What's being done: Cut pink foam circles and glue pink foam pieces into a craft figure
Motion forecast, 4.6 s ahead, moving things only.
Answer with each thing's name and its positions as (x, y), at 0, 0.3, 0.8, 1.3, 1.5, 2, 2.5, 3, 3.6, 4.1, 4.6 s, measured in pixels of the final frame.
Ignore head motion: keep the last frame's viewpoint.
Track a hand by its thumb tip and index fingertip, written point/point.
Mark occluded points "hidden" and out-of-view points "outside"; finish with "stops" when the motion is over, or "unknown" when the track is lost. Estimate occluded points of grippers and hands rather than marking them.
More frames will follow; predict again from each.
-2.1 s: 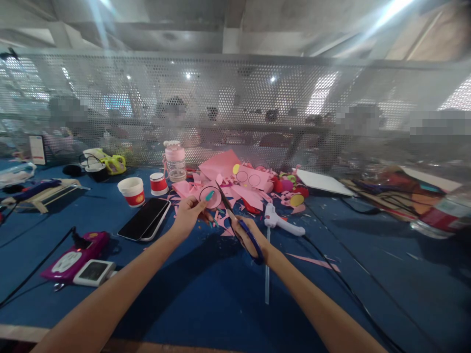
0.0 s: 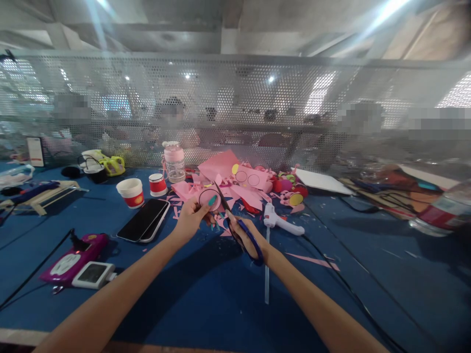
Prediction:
left hand: (216, 202)/(211, 207) (216, 201)/(211, 207) (215, 201)/(208, 207) (213, 202)/(207, 205) (212, 203)/(206, 206) (210, 199)/(207, 197) (212, 200)/(211, 202) (213, 200)/(209, 207) stops

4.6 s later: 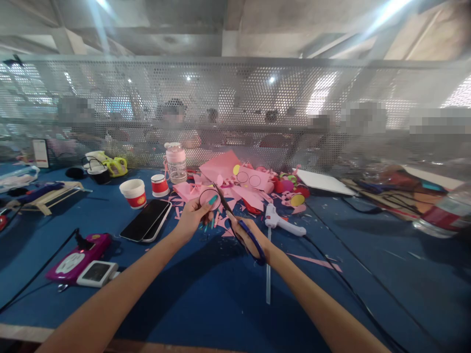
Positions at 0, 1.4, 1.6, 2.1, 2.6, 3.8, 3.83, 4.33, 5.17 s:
left hand: (214, 202)/(211, 212) (210, 198)/(210, 204) (212, 198)/(210, 202) (216, 203)/(213, 210) stops

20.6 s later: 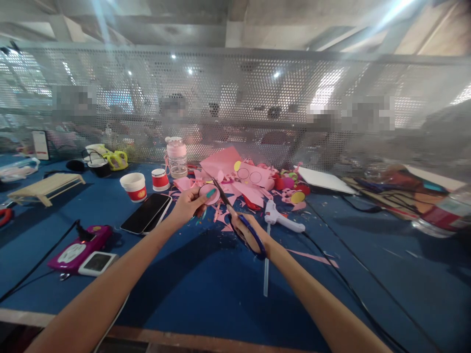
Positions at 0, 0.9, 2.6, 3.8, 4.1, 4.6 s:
pink foam circle: (210, 194) (206, 200) (215, 211) (218, 207) (218, 209) (222, 211)
white hot glue gun: (275, 216) (275, 216) (275, 216) (266, 212) (263, 211) (258, 215)
left hand: (213, 194)/(205, 201) (210, 200)/(206, 190) (218, 216)/(221, 206) (222, 216)/(219, 200) (223, 219)/(220, 201) (226, 226)/(225, 204)
right hand: (231, 214)/(238, 230) (238, 214)/(244, 221) (271, 199)/(275, 189) unknown

